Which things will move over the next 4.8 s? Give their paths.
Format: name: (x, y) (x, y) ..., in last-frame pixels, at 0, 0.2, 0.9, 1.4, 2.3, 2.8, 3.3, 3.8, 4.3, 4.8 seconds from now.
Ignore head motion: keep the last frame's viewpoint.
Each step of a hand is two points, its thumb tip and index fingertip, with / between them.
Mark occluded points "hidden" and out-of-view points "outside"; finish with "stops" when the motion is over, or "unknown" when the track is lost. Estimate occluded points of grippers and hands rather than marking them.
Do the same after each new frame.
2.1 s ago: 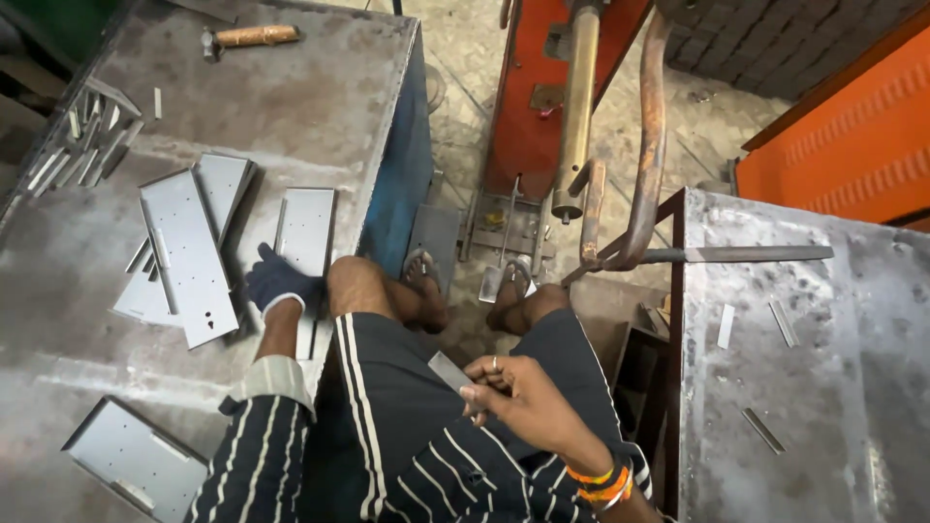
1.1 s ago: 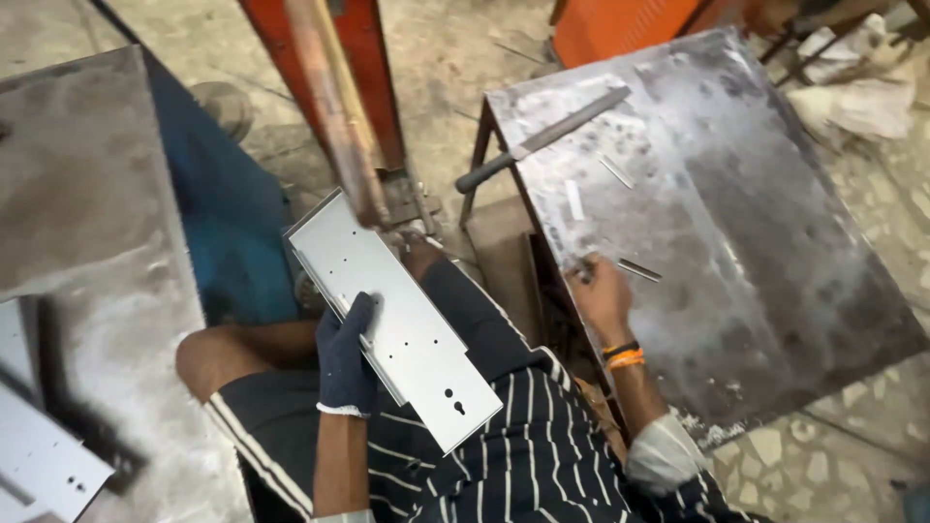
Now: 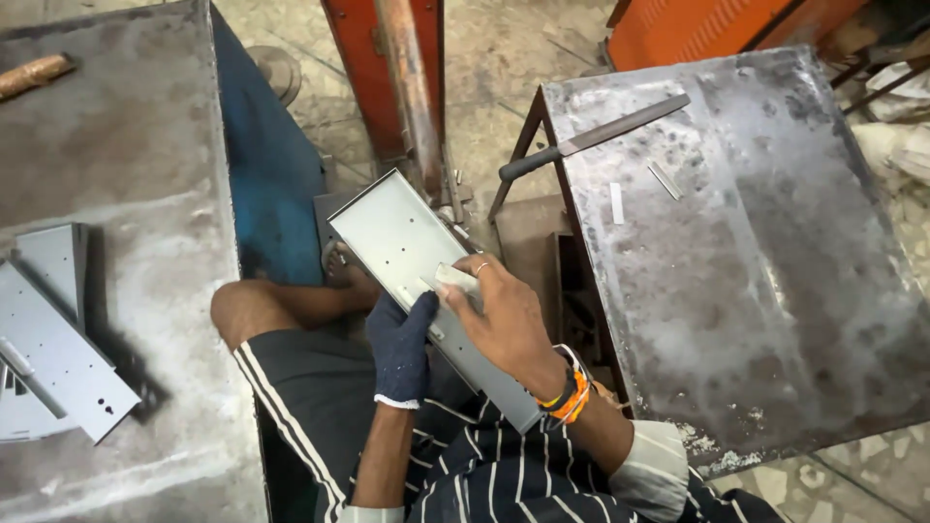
grey perforated metal plate: (432, 295) (420, 299) (409, 304) (430, 279) (391, 233) (396, 280) (271, 362) outside outside outside
grey perforated metal plate: (61, 352) (61, 352) (61, 352) (61, 352) (61, 352) (61, 352) (61, 352) (61, 352) (38, 352) (188, 414)
small flat metal gauge piece: (458, 279) (461, 278) (472, 274) (479, 240) (467, 223) (401, 305) (342, 380) (289, 447) (299, 430) (303, 415)
small narrow metal strip: hidden hidden (441, 251) (457, 224) (453, 243) (450, 255) (335, 290) hidden hidden hidden
left hand: (428, 298)/(424, 279) (426, 302)/(422, 290) (427, 311)/(401, 277) (419, 268)/(404, 238) (380, 202)/(366, 177) (394, 242)/(375, 209) (302, 327)/(282, 304) outside (134, 409)/(85, 403) (212, 410)/(164, 437)
right hand: (444, 295)/(456, 274) (441, 304)/(443, 295) (459, 273)/(459, 243) (469, 244)/(490, 250) (469, 245)/(456, 188) (476, 281)/(493, 288) (353, 307)/(386, 308) (299, 449)/(303, 448) (310, 432)/(312, 433) (315, 419)/(317, 421)

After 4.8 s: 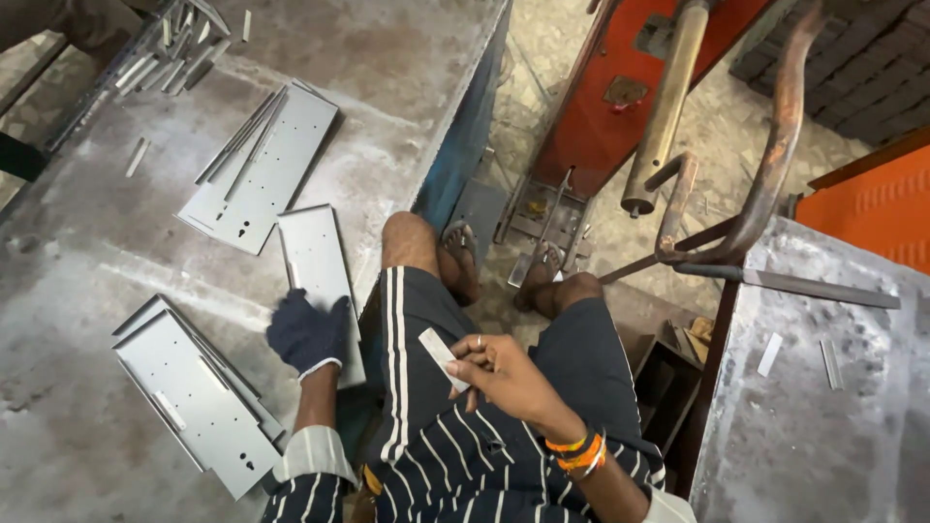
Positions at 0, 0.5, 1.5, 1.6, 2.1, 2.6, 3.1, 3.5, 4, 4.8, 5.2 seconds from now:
grey perforated metal plate: (320, 291) (334, 314) (288, 271) (282, 265) (552, 301) (561, 319) (568, 323) (578, 326) (596, 329) (671, 310) (674, 309)
small flat metal gauge piece: (442, 357) (509, 338) hidden hidden (677, 318) (616, 327) (617, 326) (617, 325) (631, 319) (700, 286) (698, 292)
small narrow metal strip: (833, 363) (833, 363) (833, 363) (832, 362) (756, 348) (605, 319) (608, 319) (620, 308) (635, 296) (718, 271) (716, 268)
small narrow metal strip: (827, 365) (827, 365) (827, 365) (826, 363) (750, 349) (599, 321) (597, 319) (578, 328) (585, 333) (657, 302) (659, 309)
left hand: (349, 301)/(305, 298) (298, 293)/(292, 299) unknown
right hand: (452, 367)/(447, 370) (520, 351)/(512, 348) (830, 360)/(847, 364) (821, 366)/(832, 371) (691, 340)/(690, 335) (598, 324)/(616, 312) (597, 326)/(598, 311) (611, 318)/(620, 309) (623, 313)/(637, 296) (689, 281)/(701, 259) (685, 289)/(701, 293)

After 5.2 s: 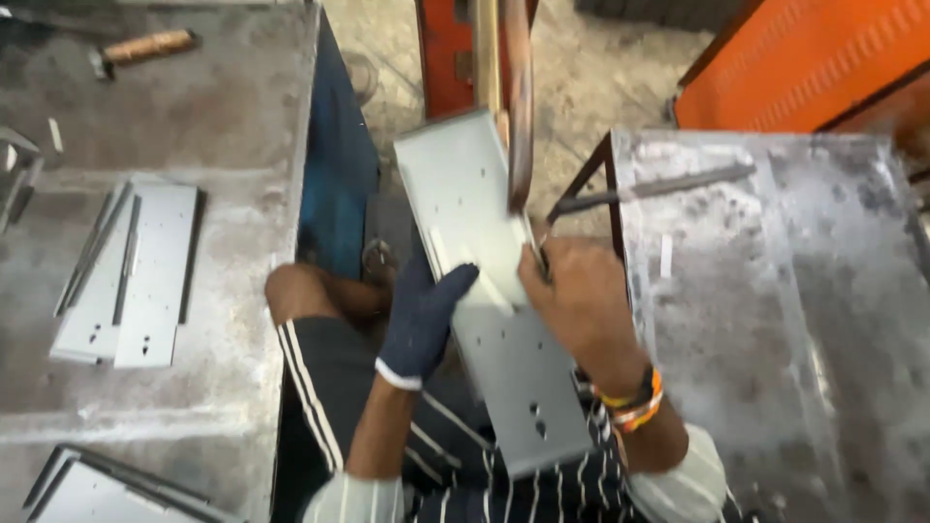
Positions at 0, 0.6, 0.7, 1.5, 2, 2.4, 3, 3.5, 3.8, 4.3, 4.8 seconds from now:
grey perforated metal plate: (491, 291) (480, 229) (481, 235) (456, 311) (334, 352) (217, 416) outside outside stops
grey perforated metal plate: (157, 273) (157, 273) (157, 273) (157, 273) (157, 273) (157, 273) (157, 273) (173, 268) (201, 305) (151, 328) (315, 318)
small flat metal gauge piece: (536, 254) (539, 242) (538, 247) hidden hidden (367, 341) (338, 382) (365, 365) (373, 359) (371, 360) (373, 313)
small narrow metal strip: (519, 235) (497, 169) (498, 178) (481, 248) (407, 275) (348, 331) hidden hidden hidden hidden hidden
small narrow metal strip: (491, 291) (466, 218) (469, 227) (455, 294) (385, 316) hidden hidden hidden hidden hidden hidden
left hand: (468, 272)/(458, 232) (453, 205)/(439, 166) (454, 206)/(438, 165) (437, 283)/(419, 251) (375, 317)/(359, 295) (279, 363)/(263, 350) (95, 520)/outside (217, 295)/(124, 275) (247, 329)/(166, 313) (188, 352)/(169, 341) (318, 305)/(313, 289)
right hand: (521, 257)/(541, 253) (532, 244)/(543, 248) (530, 246)/(540, 246) (490, 271)/(518, 287) (402, 331)/(407, 322) (354, 356)/(358, 342) (345, 387)/(350, 383) (370, 373)/(381, 371) (379, 371)/(390, 369) (378, 371)/(385, 368) (379, 328)/(393, 318)

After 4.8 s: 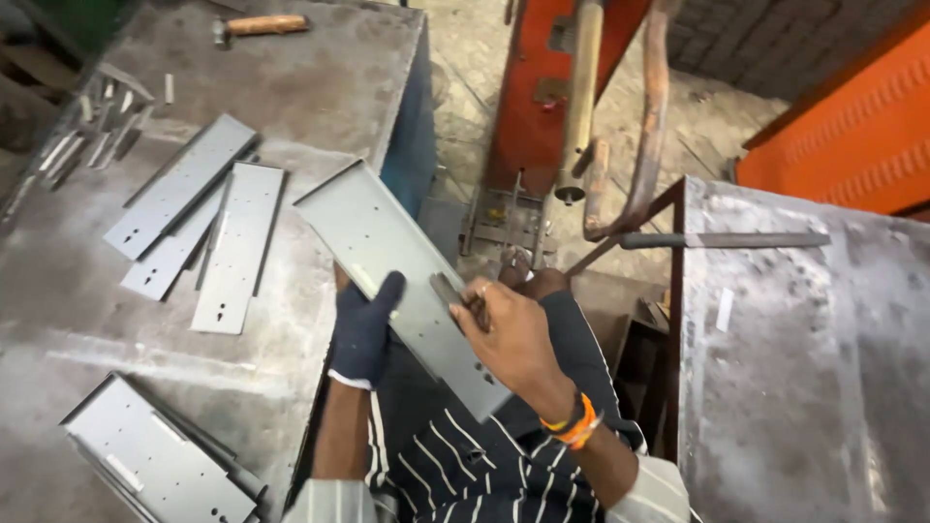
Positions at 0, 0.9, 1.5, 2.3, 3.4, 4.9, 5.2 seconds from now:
grey perforated metal plate: (404, 288) (555, 312) (629, 301) (633, 247) (557, 295) hidden hidden
flat file with black handle: (724, 240) (724, 240) (724, 240) (724, 240) (724, 240) (724, 240) (721, 259)
small flat metal gauge piece: (449, 296) (590, 295) (643, 278) hidden (582, 315) hidden hidden
small narrow metal strip: hidden (572, 269) (631, 260) (634, 227) (569, 257) hidden hidden
left hand: (396, 278)/(391, 263) (540, 328)/(530, 288) (589, 291)/(582, 255) (586, 233)/(578, 204) (510, 281)/(503, 245) (455, 307)/(448, 289) (459, 315)/(456, 300)
right hand: (453, 312)/(467, 305) (579, 293)/(592, 267) (633, 269)/(645, 273) (643, 279)/(651, 234) (557, 300)/(583, 308) (670, 239)/(659, 267) (656, 256)/(655, 268)

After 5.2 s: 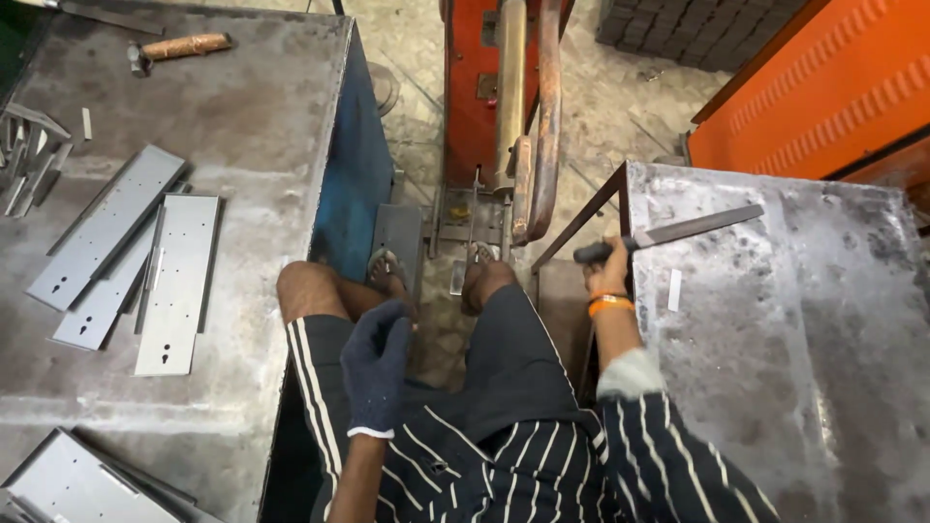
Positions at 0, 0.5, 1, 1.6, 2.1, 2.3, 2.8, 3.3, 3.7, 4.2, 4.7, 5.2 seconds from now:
flat file with black handle: (670, 232) (613, 259) (539, 264) (532, 257) (543, 277) (551, 249) (549, 255) (556, 273) (557, 228) (551, 230) (575, 261) (538, 336)
small flat metal gauge piece: hidden (628, 300) (568, 336) (568, 336) (567, 337) (573, 302) hidden hidden hidden hidden hidden (579, 366)
left hand: (405, 325)/(401, 310) (470, 216)/(470, 193) (508, 148)/(528, 139) (508, 132)/(533, 127) (525, 152)/(557, 156) (529, 131)/(557, 138) (527, 148)/(550, 162) (541, 167)/(553, 168) (535, 119)/(563, 128) (523, 108)/(540, 119) (499, 192)/(506, 191) (481, 260)/(491, 260)
right hand: (609, 237)/(610, 249) (594, 318)/(600, 310) (526, 363)/(524, 328) (533, 316)/(531, 324) (537, 331)/(528, 338) (537, 306)/(529, 328) (548, 309)/(533, 340) (553, 323)/(538, 356) (556, 280)/(537, 315) (565, 265)/(546, 300) (635, 306)/(623, 318) (551, 400)/(554, 391)

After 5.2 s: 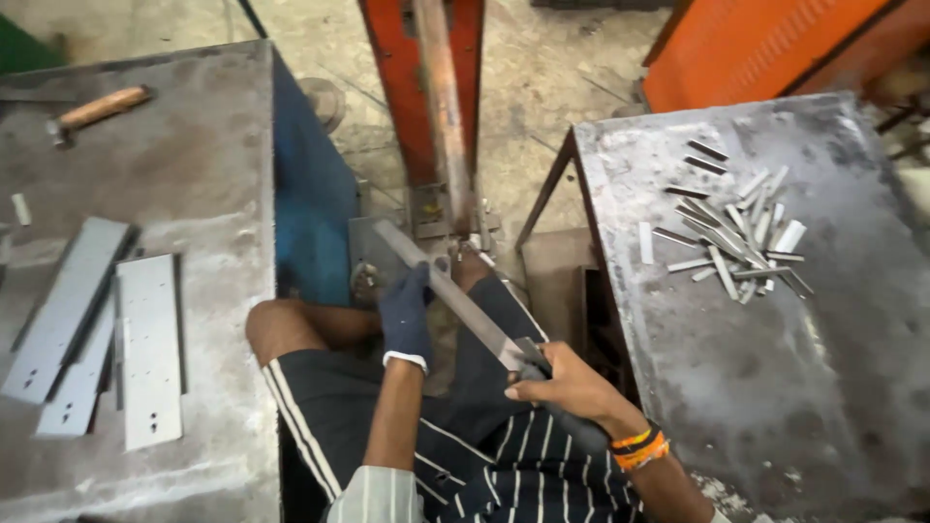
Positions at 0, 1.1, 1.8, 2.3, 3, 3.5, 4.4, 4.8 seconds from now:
grey perforated metal plate: (150, 352) (150, 352) (150, 352) (150, 352) (150, 352) (149, 339) (133, 349) (295, 325)
flat file with black handle: (487, 334) (610, 190) stops
small flat metal gauge piece: (532, 356) hidden (524, 259) (360, 304) (347, 326) (377, 337) (362, 354) (358, 330)
left hand: (421, 268)/(432, 265) (444, 293)/(453, 284) (438, 295)/(445, 287) (332, 319)/(352, 294) (257, 319)/(252, 304) (186, 360)/(89, 377) (128, 389)/(128, 363) (285, 339)/(284, 325)
right hand: (508, 396)/(512, 385) (574, 230)/(567, 228) (535, 266)/(547, 264) (356, 303)/(357, 294) (352, 336)/(357, 323) (383, 345)/(389, 336) (373, 364)/(374, 351) (362, 344)/(369, 330)

